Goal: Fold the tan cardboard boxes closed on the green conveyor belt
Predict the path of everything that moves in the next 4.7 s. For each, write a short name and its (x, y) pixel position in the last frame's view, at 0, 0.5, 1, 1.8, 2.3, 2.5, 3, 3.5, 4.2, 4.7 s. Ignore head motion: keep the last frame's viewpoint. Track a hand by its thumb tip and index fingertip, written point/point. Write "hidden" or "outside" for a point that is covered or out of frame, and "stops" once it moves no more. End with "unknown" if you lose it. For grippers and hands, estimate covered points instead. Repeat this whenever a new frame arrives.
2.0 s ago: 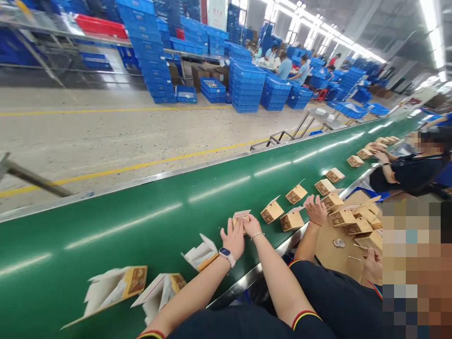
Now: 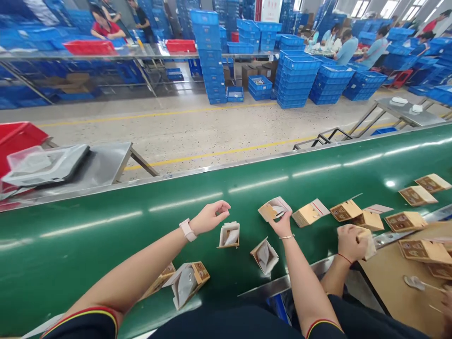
tan cardboard box: (274, 210) (245, 195) (251, 190) (269, 189) stops
tan cardboard box: (265, 256) (265, 256) (265, 256) (265, 256) (282, 250) (285, 245) (249, 199) (261, 196) (275, 192) (289, 190)
tan cardboard box: (229, 235) (229, 235) (229, 235) (229, 235) (276, 220) (248, 212) (194, 185) (250, 179) stops
left hand: (228, 212)/(229, 211) (232, 219)/(240, 208) (257, 208)/(259, 203) (257, 191)/(252, 190) (272, 234)/(272, 217) (246, 219)/(246, 207) (222, 212)/(219, 200) (257, 216)/(262, 212) (265, 205)/(262, 198) (270, 201)/(267, 198)
right hand: (267, 218)/(280, 206) (245, 217)/(249, 198) (257, 205)/(255, 208) (285, 205)/(290, 203) (278, 261)/(269, 244) (280, 249)/(274, 236) (256, 212)/(260, 197) (256, 218)/(255, 209) (272, 205)/(280, 207) (299, 213)/(300, 212)

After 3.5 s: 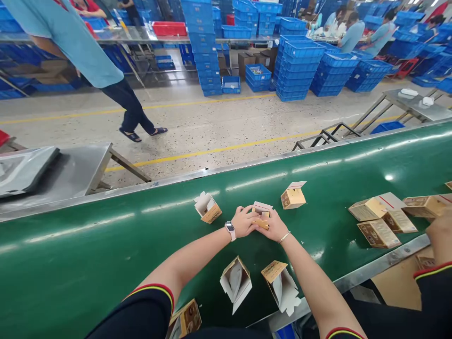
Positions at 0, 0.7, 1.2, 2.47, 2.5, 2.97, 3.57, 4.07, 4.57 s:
tan cardboard box: (262, 216) (281, 215) (304, 227) stops
tan cardboard box: (280, 284) (280, 284) (280, 284) (250, 218) (249, 219) (247, 225) (256, 225) (272, 229) (272, 229)
tan cardboard box: (236, 282) (236, 282) (236, 282) (236, 282) (236, 282) (236, 282) (236, 282) (236, 282) (314, 247)
tan cardboard box: (185, 321) (185, 321) (185, 321) (185, 321) (185, 321) (185, 321) (185, 321) (185, 321) (304, 290)
left hand: (256, 226)/(262, 221) (266, 213)/(262, 205) (272, 209)/(268, 206) (262, 230)/(245, 203) (259, 231)/(245, 205) (239, 234)/(247, 224) (255, 222)/(249, 213) (279, 255)/(273, 241) (302, 278)/(299, 267)
right hand: (255, 228)/(255, 217) (273, 212)/(282, 215) (303, 224)/(304, 220) (268, 226)/(258, 213) (263, 226)/(256, 214) (251, 245)/(250, 229) (259, 221)/(268, 222) (296, 217)/(298, 214) (311, 228)/(310, 231)

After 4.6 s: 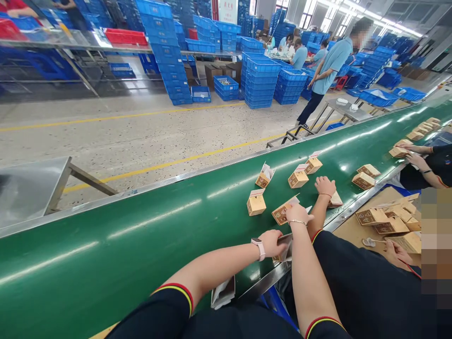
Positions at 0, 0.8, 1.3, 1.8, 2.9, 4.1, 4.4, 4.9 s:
tan cardboard box: (285, 213) (270, 222) (270, 222) (262, 214) (274, 209) (294, 194) stops
tan cardboard box: (282, 248) (151, 218) hidden hidden hidden hidden hidden hidden
tan cardboard box: (223, 292) (223, 292) (223, 292) (223, 292) (223, 292) (257, 201) (260, 199) (267, 198)
left hand: (283, 246)/(280, 240) (140, 210)/(140, 216) (308, 251)/(304, 248) unknown
right hand: (286, 207)/(285, 210) (263, 245)/(265, 238) (259, 235)/(283, 228) (257, 227)/(269, 212) (284, 208)/(284, 209) (258, 211)/(264, 199) (260, 216)/(260, 204) (268, 209)/(264, 215)

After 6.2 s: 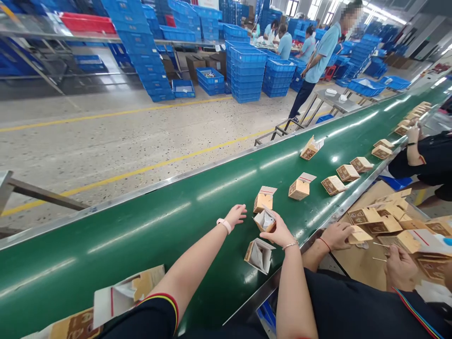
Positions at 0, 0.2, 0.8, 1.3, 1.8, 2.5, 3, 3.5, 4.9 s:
tan cardboard box: (266, 221) (270, 216) (225, 234) (236, 228) (245, 224) (317, 211) stops
tan cardboard box: (259, 254) (259, 254) (259, 254) (259, 254) (259, 254) (259, 252) (263, 236) (267, 231) (289, 214)
tan cardboard box: hidden hidden outside outside outside outside outside outside (261, 286)
left hand: (248, 204)/(248, 208) (254, 212)/(252, 211) (231, 237)/(228, 218) (237, 218)/(237, 220) (245, 209)/(240, 205) (252, 247)/(258, 231) (255, 234)/(260, 226) (262, 225)/(261, 218) (257, 265)/(260, 263)
right hand: (263, 229)/(269, 213) (267, 223)/(276, 210) (232, 232)/(241, 214) (241, 218)/(240, 216) (255, 215)/(260, 210) (261, 241)/(255, 234) (256, 235)/(257, 230) (267, 224)/(272, 225) (262, 266)/(260, 269)

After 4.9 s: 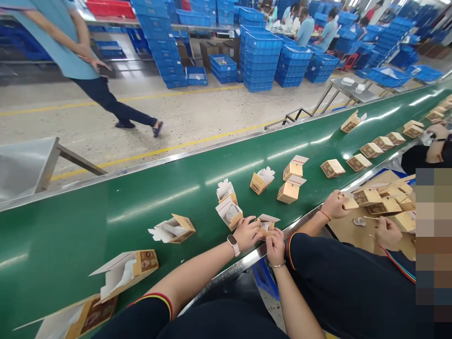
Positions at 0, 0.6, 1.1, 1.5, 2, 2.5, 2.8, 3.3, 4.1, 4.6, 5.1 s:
tan cardboard box: (266, 226) (274, 221) (279, 220) (286, 218) (295, 202) (295, 202) (295, 202) (295, 202) (295, 202) hidden hidden
tan cardboard box: (230, 213) (230, 213) (230, 213) (230, 213) (258, 206) (256, 212) (262, 210) (270, 206) (283, 197) (283, 197) hidden
tan cardboard box: (226, 192) (226, 192) (226, 192) (226, 192) (226, 192) (226, 192) (226, 192) (226, 192) (245, 181) (244, 174) (260, 209)
tan cardboard box: (173, 229) (173, 229) (173, 229) (173, 229) (173, 229) (173, 229) (173, 229) (173, 229) (173, 229) (223, 205) (224, 232)
left hand: (261, 234)/(263, 233) (265, 223)/(269, 220) (270, 220)/(268, 213) (273, 224)/(270, 219) (255, 217)/(252, 203) (247, 222)/(252, 217) (255, 211)/(253, 206) (267, 218)/(263, 210) (242, 192)/(244, 190) (225, 204)/(236, 205) (229, 246)/(224, 230)
right hand: (265, 236)/(263, 238) (268, 220)/(269, 224) (275, 223)/(279, 222) (272, 225)/(284, 223) (264, 226)/(273, 215) (254, 224)/(256, 213) (265, 210)/(265, 210) (282, 197)/(287, 190) (250, 183)/(250, 183) (275, 170)/(272, 161) (276, 188)/(273, 181)

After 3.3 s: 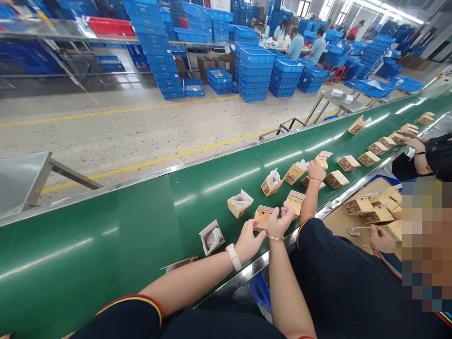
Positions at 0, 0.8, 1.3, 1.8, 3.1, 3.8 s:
tan cardboard box: (264, 218) (277, 207) (277, 207) hidden hidden hidden
tan cardboard box: (272, 183) (244, 199) (254, 190) (258, 208) outside outside
tan cardboard box: (240, 203) (240, 203) (217, 222) (217, 247) outside outside
left hand: (261, 230)/(258, 221) (237, 203)/(239, 201) (220, 216)/(230, 217) (223, 261)/(219, 243) outside outside
right hand: (276, 207)/(281, 199) (245, 193)/(245, 193) (268, 180)/(265, 172) (270, 199)/(267, 191) outside outside

